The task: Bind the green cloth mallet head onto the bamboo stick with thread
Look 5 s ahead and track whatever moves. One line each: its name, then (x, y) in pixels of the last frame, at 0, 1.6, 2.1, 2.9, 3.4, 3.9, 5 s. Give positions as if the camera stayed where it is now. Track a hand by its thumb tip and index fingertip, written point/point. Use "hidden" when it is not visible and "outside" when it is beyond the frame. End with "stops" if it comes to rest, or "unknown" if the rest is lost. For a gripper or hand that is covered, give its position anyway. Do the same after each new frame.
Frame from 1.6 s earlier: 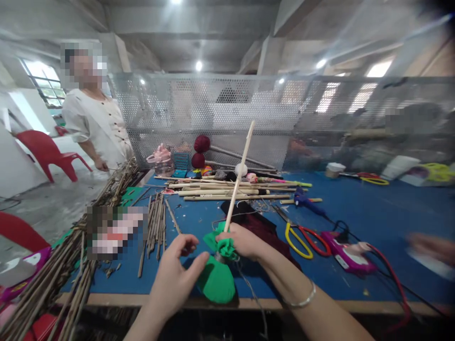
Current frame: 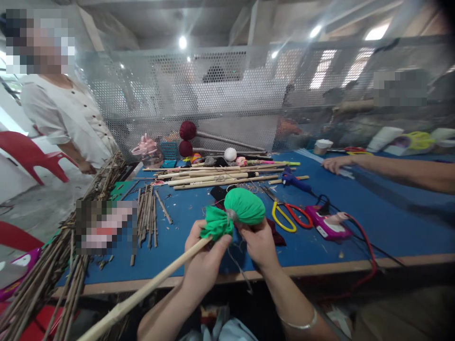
bamboo mallet with green cloth head: (218, 224) (197, 191) (197, 200) (207, 202) (203, 203) (208, 201) (209, 202)
grey thread: (239, 263) (220, 217) (219, 215) (220, 218) (219, 218) (221, 219) (224, 228)
left hand: (227, 233)/(218, 227) (203, 187)/(199, 189) (200, 190)/(204, 193) (211, 197)/(209, 205) (207, 207)/(206, 205) (212, 204)/(210, 209) (211, 202)/(208, 212)
right hand: (236, 221)/(240, 206) (211, 190)/(212, 194) (209, 190)/(210, 178) (217, 194)/(216, 180) (211, 194)/(213, 175) (215, 192)/(218, 178) (207, 197)/(210, 200)

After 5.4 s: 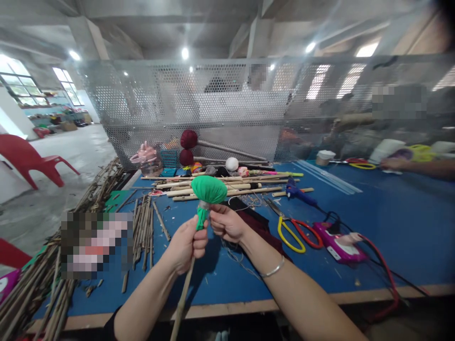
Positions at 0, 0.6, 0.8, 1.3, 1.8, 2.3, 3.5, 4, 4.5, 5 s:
bamboo mallet with green cloth head: (202, 217) (201, 219) (201, 221) (197, 221) (192, 226) (199, 240) (192, 232) (197, 232) (208, 227) (204, 230)
grey thread: (233, 254) (232, 255) (233, 256) (233, 255) (229, 249) (235, 259) (239, 274) (233, 274) (235, 268) (237, 270)
left hand: (204, 218)/(205, 229) (201, 220)/(205, 232) (195, 218)/(189, 207) (203, 223)/(202, 222) (199, 227)/(197, 233) (199, 234)/(205, 245) (190, 231)/(189, 247) (195, 230)/(193, 250) (211, 239)/(201, 216) (203, 231)/(201, 246)
right hand: (209, 214)/(205, 213) (206, 214)/(206, 219) (205, 215)/(205, 218) (201, 221)/(199, 222) (204, 221)/(206, 224) (208, 233)/(201, 228) (209, 229)/(211, 229) (200, 231)/(196, 226) (207, 226)/(208, 226) (210, 225)/(205, 223)

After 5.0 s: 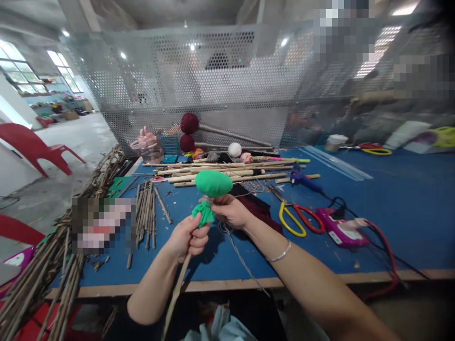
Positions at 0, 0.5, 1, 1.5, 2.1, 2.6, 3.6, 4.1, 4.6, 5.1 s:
bamboo mallet with green cloth head: (203, 212) (213, 199) (208, 208) (205, 206) (206, 209) (206, 210) (201, 208) (150, 190) (163, 181) (184, 185)
grey thread: (236, 250) (240, 241) (238, 249) (237, 241) (236, 243) (235, 246) (229, 243) (225, 257) (219, 275) (242, 211)
left hand: (202, 213)/(201, 228) (212, 221)/(206, 213) (205, 224)/(207, 230) (204, 220)/(203, 224) (207, 221)/(204, 220) (206, 219)/(208, 223) (204, 216)/(202, 212) (157, 196)/(153, 204) (169, 187)/(166, 194) (186, 187)/(185, 195)
right hand: (210, 207)/(205, 206) (218, 191)/(225, 198) (210, 200)/(210, 203) (213, 202)/(211, 202) (207, 201)/(208, 205) (206, 204)/(210, 209) (203, 207)/(203, 210) unknown

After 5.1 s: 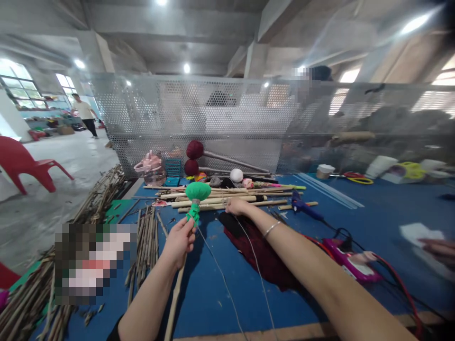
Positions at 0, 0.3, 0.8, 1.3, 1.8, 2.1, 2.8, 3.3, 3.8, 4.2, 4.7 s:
bamboo mallet with green cloth head: (193, 213) (189, 214) (189, 212) (196, 217) (201, 228) (190, 232) (221, 243) (206, 237) (215, 240) (209, 243) (205, 242)
grey thread: (250, 242) (239, 215) (247, 127) (242, 263) (223, 237) (224, 226) (226, 231) (214, 226) (224, 229) (216, 229) (213, 234)
left hand: (197, 217)/(194, 224) (194, 215)/(190, 224) (193, 216)/(190, 224) (200, 222)/(196, 230) (203, 244)/(204, 237) (195, 243)/(192, 251) (226, 250)/(222, 250) (207, 245)/(203, 252) (212, 244)/(218, 257) (221, 245)/(204, 230) (213, 246)/(206, 244)
right hand: (224, 206)/(226, 209) (219, 160)/(218, 165) (233, 80)/(231, 90) (237, 224)/(237, 217) (226, 227)/(225, 239) (228, 224)/(229, 233) (217, 235)/(207, 232) (220, 234)/(212, 230) (225, 235)/(219, 235) (216, 233)/(209, 230) (218, 236)/(216, 240)

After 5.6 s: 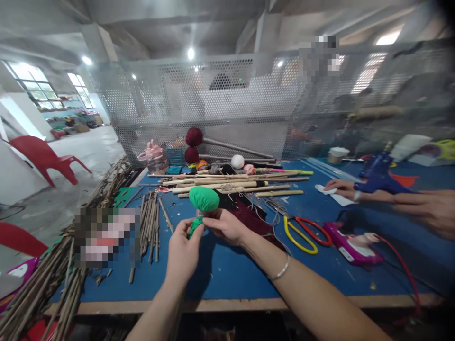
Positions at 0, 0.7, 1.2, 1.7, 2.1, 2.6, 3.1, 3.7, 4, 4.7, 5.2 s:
bamboo mallet with green cloth head: (196, 224) (196, 227) (200, 226) (201, 227) (201, 228) (205, 230) (198, 226) (205, 231) (203, 225) (203, 227) (206, 219)
grey thread: (203, 216) (204, 218) (208, 214) (207, 215) (211, 217) (209, 215) (207, 216) (213, 217) (209, 212) (211, 214) (212, 207)
right hand: (203, 219)/(206, 223) (204, 219)/(210, 218) (207, 216)/(206, 215) (213, 217)/(215, 218) (210, 220)/(216, 218) (208, 217)/(210, 218) (212, 217)/(212, 218) (214, 218)/(208, 215) (209, 215)/(210, 216) (211, 219)/(212, 217) (213, 209)/(218, 211)

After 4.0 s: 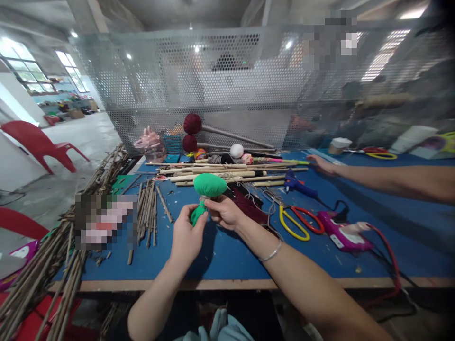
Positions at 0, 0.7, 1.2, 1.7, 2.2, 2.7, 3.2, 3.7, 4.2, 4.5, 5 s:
bamboo mallet with green cloth head: (198, 212) (198, 214) (202, 207) (202, 196) (200, 200) (208, 202) (205, 197) (206, 195) (206, 199) (202, 196) (202, 196)
grey thread: (205, 200) (206, 202) (208, 195) (210, 190) (209, 191) (214, 190) (213, 192) (212, 189) (210, 193) (209, 192) (210, 190)
left hand: (208, 213)/(201, 208) (199, 211)/(199, 218) (208, 205)/(203, 198) (210, 196)/(205, 196) (202, 198)/(200, 201) (201, 190)/(205, 193) (211, 197)/(207, 200) (209, 194)/(205, 199) (206, 191)/(205, 197) stops
right hand: (205, 202)/(206, 203) (206, 206)/(208, 205) (209, 196)/(214, 198) (210, 192)/(214, 194) (209, 193)/(214, 195) (213, 191)/(218, 194) (213, 192)/(216, 196) (211, 190)/(214, 192) (204, 192)/(210, 196) (209, 194)/(214, 196) (209, 191)/(216, 193)

